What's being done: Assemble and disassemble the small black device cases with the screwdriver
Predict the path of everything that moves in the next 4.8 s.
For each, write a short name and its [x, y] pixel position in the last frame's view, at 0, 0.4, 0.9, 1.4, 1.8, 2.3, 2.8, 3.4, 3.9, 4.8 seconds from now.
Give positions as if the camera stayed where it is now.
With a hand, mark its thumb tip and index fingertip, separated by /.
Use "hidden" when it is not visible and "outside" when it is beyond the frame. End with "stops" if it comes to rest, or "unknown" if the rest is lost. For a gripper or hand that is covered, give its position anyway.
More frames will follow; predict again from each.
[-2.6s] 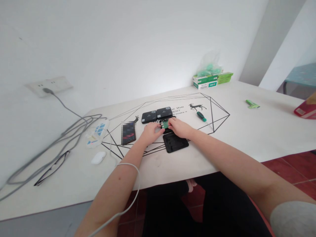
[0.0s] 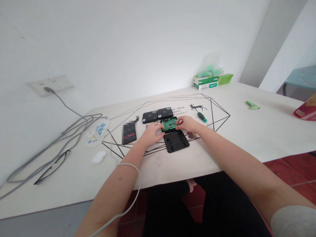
silver-white metal plate: [193, 135] [193, 135] [193, 135] [193, 135] [193, 135] [193, 135] [193, 135] [194, 134] [187, 131] [174, 141]
left hand: [164, 133]/[165, 130] [163, 133]/[165, 130] [163, 133]/[165, 131] [162, 133]/[164, 130] [160, 131]/[163, 129] [159, 130]/[161, 130] [159, 130]/[161, 130] [158, 130]/[160, 129] [159, 130]/[161, 129] [167, 139]/[167, 130]
right hand: [177, 129]/[177, 126] [176, 128]/[176, 127] [176, 128]/[176, 129] [177, 129]/[176, 130] [177, 129]/[176, 129] [177, 129]/[177, 129] [177, 129]/[176, 130] [196, 143]/[196, 132] [191, 137]/[185, 128] [178, 148]/[173, 139]

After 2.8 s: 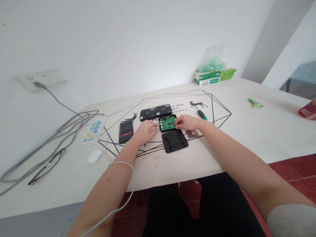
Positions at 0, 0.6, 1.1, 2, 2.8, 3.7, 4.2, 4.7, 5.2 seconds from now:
silver-white metal plate: [193, 134] [193, 133] [186, 130] [172, 140] stops
green and black screwdriver: [202, 115] [202, 115] [202, 115] [202, 115] [198, 111] [191, 110] [190, 109] [179, 110] [180, 109]
left hand: [157, 128]/[159, 128] [156, 128]/[159, 127] [157, 128]/[160, 127] [166, 138]/[165, 128] [150, 113]/[149, 111] [152, 125]/[153, 127] [156, 122]/[157, 124] [167, 125]/[167, 128] [167, 124]/[168, 128]
right hand: [176, 128]/[175, 128] [195, 143]/[195, 131] [191, 136]/[185, 127] [177, 148]/[172, 138] [193, 117]/[197, 113] [193, 106]/[192, 106] [192, 103]/[194, 106] [179, 102]/[184, 103] [181, 102]/[185, 102]

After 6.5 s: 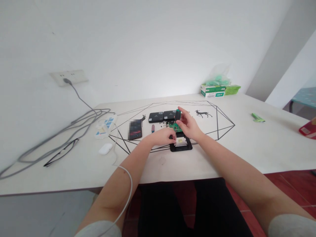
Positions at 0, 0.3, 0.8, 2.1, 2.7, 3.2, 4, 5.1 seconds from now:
right hand: [177, 121]/[177, 108] [175, 125]/[173, 111] [173, 127]/[172, 113] [173, 127]/[171, 114] [174, 128]/[172, 113] [175, 124]/[172, 114] [177, 122]/[176, 114] [182, 116]/[183, 109]

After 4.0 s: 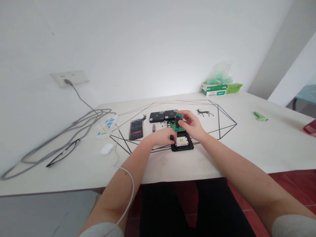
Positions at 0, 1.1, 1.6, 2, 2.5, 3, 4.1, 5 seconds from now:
green and black screwdriver: [178, 120] [183, 115] [185, 114] [186, 113] [179, 118] [177, 120] stops
left hand: [172, 143]/[175, 144] [174, 138]/[175, 138] [175, 136]/[174, 136] [176, 134]/[175, 134] [177, 141]/[177, 141] [173, 141]/[176, 143] stops
right hand: [178, 121]/[177, 114] [183, 115]/[184, 108] [186, 113]/[188, 106] [185, 113]/[189, 105] [178, 120]/[178, 110] [176, 124]/[174, 113] stops

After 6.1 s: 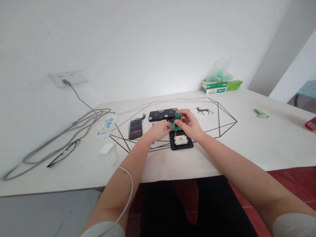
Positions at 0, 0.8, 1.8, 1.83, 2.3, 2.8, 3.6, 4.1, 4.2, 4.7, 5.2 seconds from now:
left hand: [169, 129]/[171, 131] [159, 125]/[161, 124] [160, 127]/[163, 127] stops

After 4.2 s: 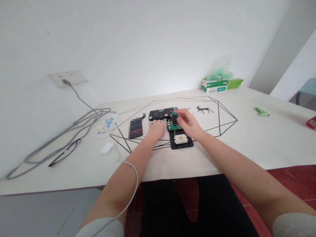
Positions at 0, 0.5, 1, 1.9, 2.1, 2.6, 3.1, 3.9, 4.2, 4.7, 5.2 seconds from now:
green and black screwdriver: [174, 119] [178, 119] [176, 119] [177, 118] [176, 118] [176, 118] [176, 118] [174, 120] [173, 120] [174, 118] [185, 109]
left hand: [163, 126]/[164, 126] [162, 127]/[164, 127] [162, 126]/[163, 126] [161, 124]/[163, 126] [161, 124]/[162, 126] [163, 125]/[163, 127] [165, 121]/[164, 126] [168, 122]/[171, 123] [168, 124]/[170, 124] [169, 125]/[171, 127] [172, 127]/[176, 127]
right hand: [177, 118]/[174, 113] [172, 124]/[176, 114] [177, 118]/[175, 113] [174, 120]/[175, 113] [175, 120]/[175, 112] [176, 120]/[175, 112] [175, 120]/[175, 112] [171, 125]/[173, 114] [172, 125]/[171, 113] [174, 124]/[174, 111] [183, 111]/[189, 101]

